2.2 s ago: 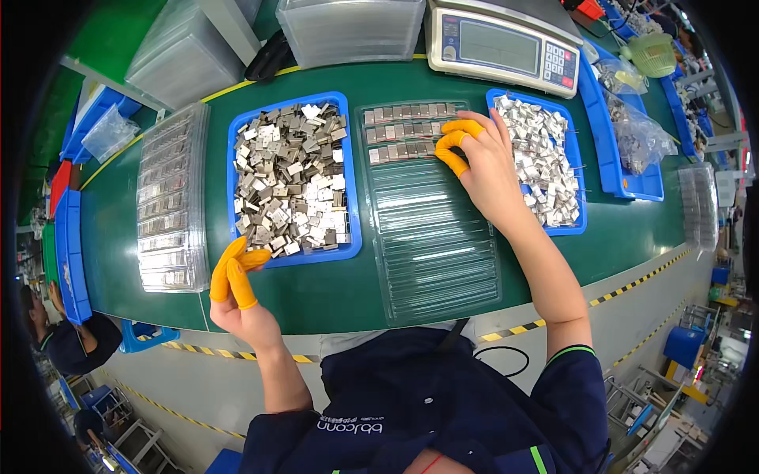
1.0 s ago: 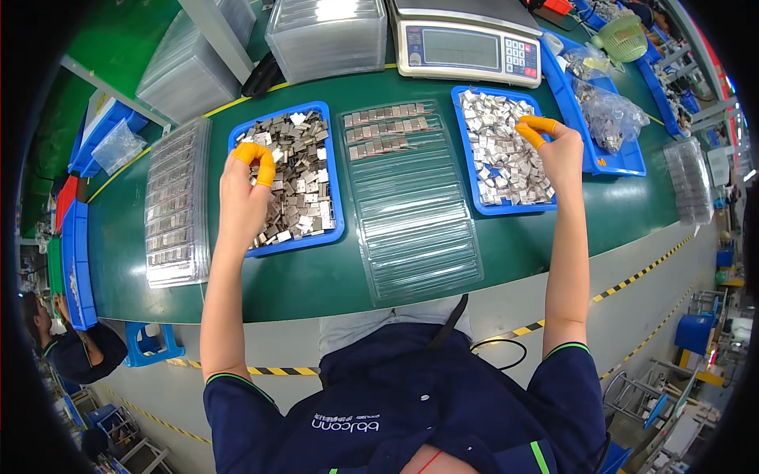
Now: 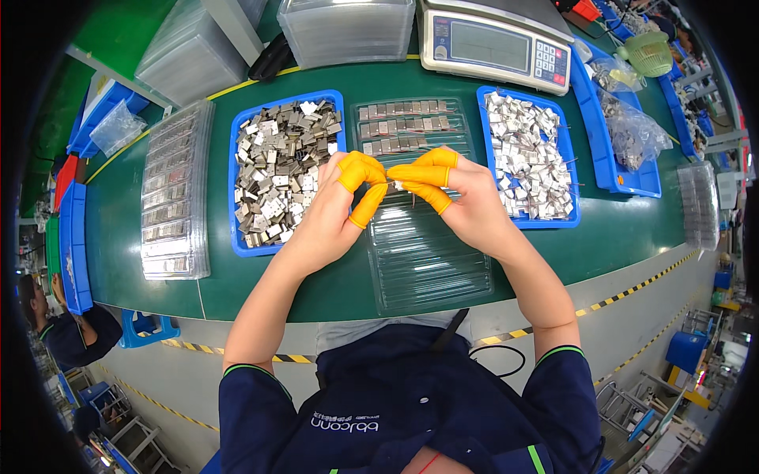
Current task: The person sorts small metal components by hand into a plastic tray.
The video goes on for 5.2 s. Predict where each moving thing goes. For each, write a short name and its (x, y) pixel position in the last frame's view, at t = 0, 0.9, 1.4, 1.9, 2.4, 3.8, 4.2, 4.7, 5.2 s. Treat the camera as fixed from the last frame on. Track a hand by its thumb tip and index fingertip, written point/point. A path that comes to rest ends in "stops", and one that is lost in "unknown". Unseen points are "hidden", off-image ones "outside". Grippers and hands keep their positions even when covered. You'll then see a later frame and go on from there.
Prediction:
small metal connector shell: (390, 184) (396, 210) (389, 185) (439, 141) (431, 141) (425, 142) (425, 142) (425, 142) hidden
white connector insert with wire: (400, 186) (405, 213) hidden hidden hidden hidden hidden hidden hidden
small metal connector shell: hidden hidden hidden hidden hidden (313, 151) (321, 143) (316, 146) (389, 173)
white connector insert with wire: hidden hidden hidden hidden hidden hidden (542, 132) (539, 116) (402, 162)
left hand: (380, 196)/(381, 184) (389, 213)/(392, 202) (377, 186)/(384, 179) (340, 169)/(360, 160) (295, 157)/(317, 147) (299, 162)/(308, 144) (306, 161)/(308, 142) (319, 151)/(311, 132) (380, 182)/(377, 162)
right hand: (415, 193)/(399, 170) (406, 218)/(404, 196) (398, 202)/(396, 179) (453, 144)/(452, 138) (455, 148)/(448, 138) (546, 142)/(555, 130) (543, 138)/(549, 130) (548, 125)/(547, 108) (418, 166)/(412, 151)

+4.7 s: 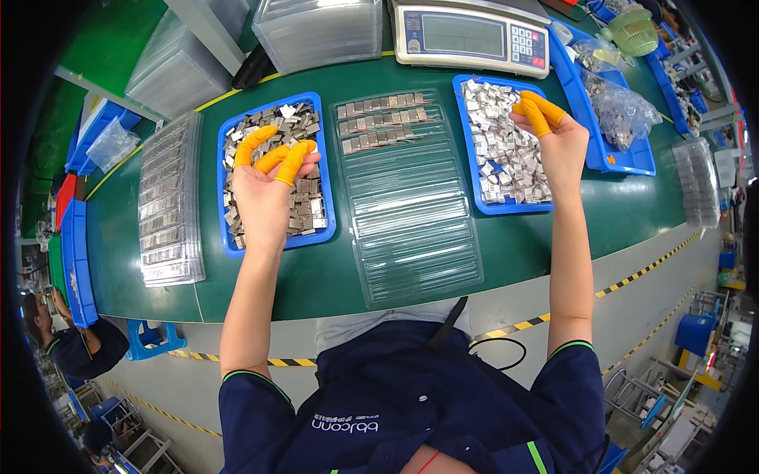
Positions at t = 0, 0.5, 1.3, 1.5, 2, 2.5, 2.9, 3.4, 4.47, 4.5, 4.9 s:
small metal connector shell: (296, 147) (366, 167) (379, 191) (379, 190) (376, 173) (367, 172) (427, 120) (421, 133) hidden hidden hidden
white connector insert with wire: (518, 100) (377, 155) (384, 188) hidden hidden hidden hidden hidden hidden hidden hidden
left hand: (299, 151)/(291, 133) (358, 176)/(355, 157) (367, 198)/(370, 183) (367, 196)/(368, 182) (361, 172)/(376, 173) (367, 180)/(379, 184) (396, 144)/(388, 124) (424, 177)/(408, 135) (433, 185)/(409, 138) (433, 185)/(409, 138) (420, 164)/(403, 128)
right hand: (528, 107)/(526, 90) (393, 157)/(388, 143) (392, 194)/(384, 182) (387, 194)/(381, 180) (401, 181)/(397, 167) (430, 178)/(425, 155) (448, 130)/(441, 118) (448, 139)/(434, 130) (436, 146)/(432, 134) (434, 149)/(431, 137) (433, 152)/(429, 138)

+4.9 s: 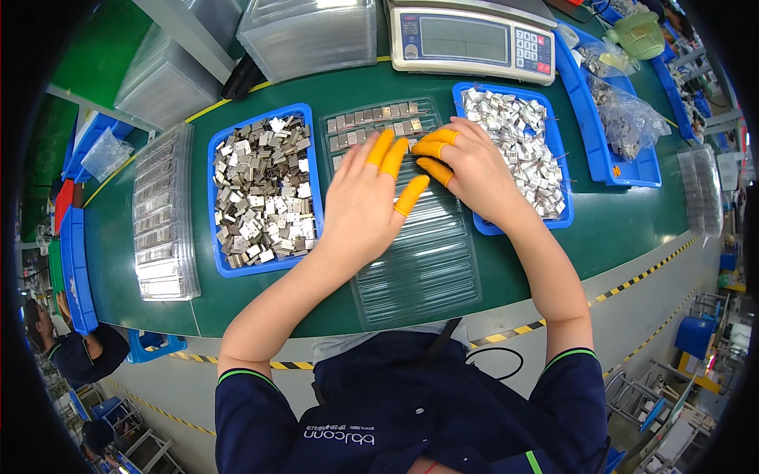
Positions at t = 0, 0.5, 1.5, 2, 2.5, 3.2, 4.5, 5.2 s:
small metal connector shell: hidden hidden hidden hidden (253, 150) (290, 158) (370, 192) (374, 177)
white connector insert with wire: hidden hidden hidden hidden (535, 122) (507, 108) (380, 190) hidden
left hand: (416, 181)/(398, 141) (428, 342)/(435, 278) (261, 191)/(255, 174) (270, 181)/(265, 175) (236, 173)/(245, 151) (269, 170)/(279, 154) (357, 198)/(348, 181) (360, 188)/(360, 175)
right hand: (430, 166)/(426, 151) (436, 160)/(433, 147) (521, 138)/(529, 129) (535, 130)/(540, 120) (540, 134)/(543, 116) (509, 121)/(515, 104) (386, 197)/(380, 174) (393, 193)/(391, 176)

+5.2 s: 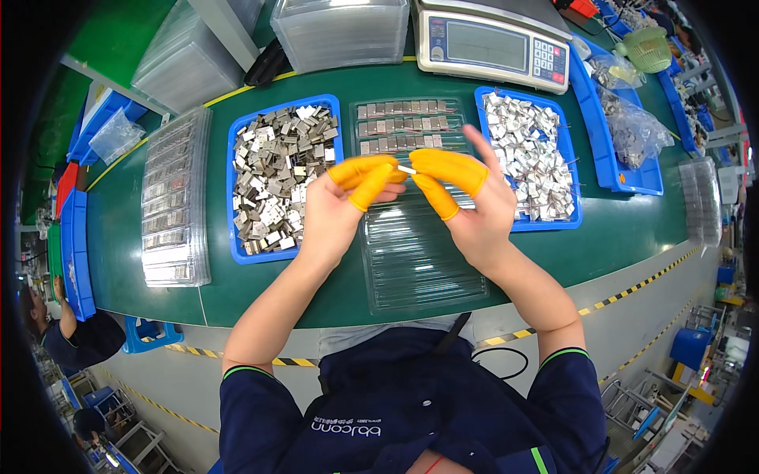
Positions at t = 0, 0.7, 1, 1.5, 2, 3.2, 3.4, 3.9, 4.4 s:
small metal connector shell: (404, 169) (401, 198) (391, 212) (451, 259) (458, 236) (449, 138) (446, 141) hidden hidden
left hand: (389, 179)/(388, 168) (396, 209)/(393, 203) (384, 221)/(398, 218) (443, 270)/(436, 259) (446, 248)/(447, 234) (443, 180)/(431, 138) (444, 182)/(431, 140) (449, 184)/(439, 143) (451, 183)/(441, 143)
right hand: (422, 186)/(423, 169) (416, 220)/(421, 204) (462, 253)/(477, 212) (461, 286)/(451, 276) (465, 262)/(458, 247) (469, 142)/(466, 134) (466, 143)/(464, 135) (469, 144)/(463, 137) (504, 138)/(480, 130)

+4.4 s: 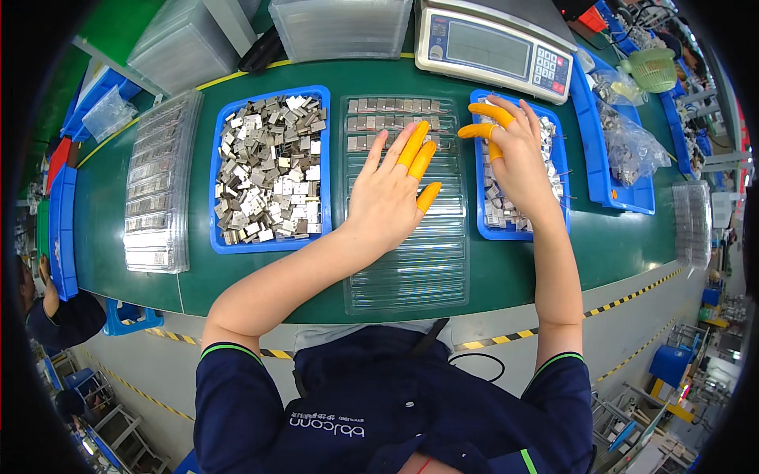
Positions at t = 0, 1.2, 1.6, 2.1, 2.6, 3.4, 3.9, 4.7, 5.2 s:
small metal connector shell: hidden hidden hidden hidden hidden (267, 149) (379, 163) (370, 179) (365, 158)
white connector insert with wire: hidden hidden hidden hidden hidden (503, 130) (386, 154) (374, 170) (377, 165)
left hand: (438, 185)/(431, 144) (400, 311)/(401, 258) (402, 312)/(405, 259) unknown
right hand: (496, 144)/(472, 133) (426, 165)/(406, 143) (504, 145)/(503, 125) (516, 168)/(520, 152) (529, 168)/(536, 156) (506, 142)/(512, 123) (395, 167)/(397, 147) (384, 180)/(385, 158) (389, 176)/(393, 157)

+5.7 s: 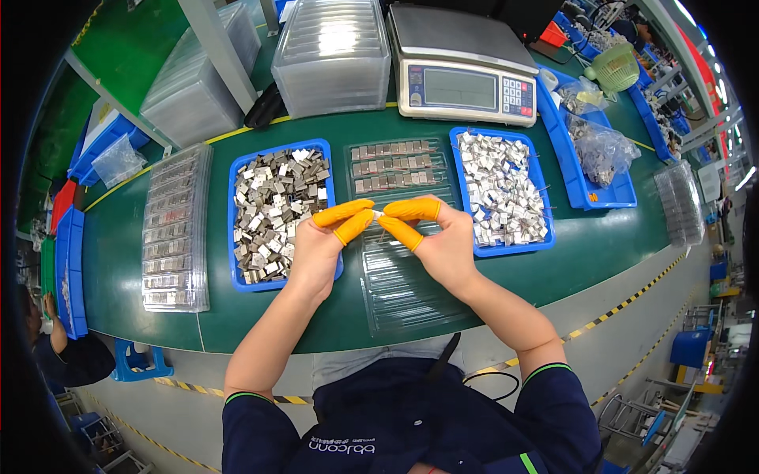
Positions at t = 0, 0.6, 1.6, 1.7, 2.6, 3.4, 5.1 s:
small metal connector shell: (372, 213) (380, 216) (371, 202) (369, 202) stops
left hand: (364, 218)/(367, 203) (369, 220)/(368, 205) (364, 215)/(366, 207) (365, 217)/(369, 209) (352, 207)/(352, 199) (288, 221)/(285, 201) (352, 220)/(350, 203)
right hand: (389, 225)/(390, 208) (394, 227)/(396, 207) (377, 226)/(376, 211) (380, 221)/(381, 205) (388, 211)/(380, 198) (497, 179)/(502, 162) (508, 168)/(513, 160)

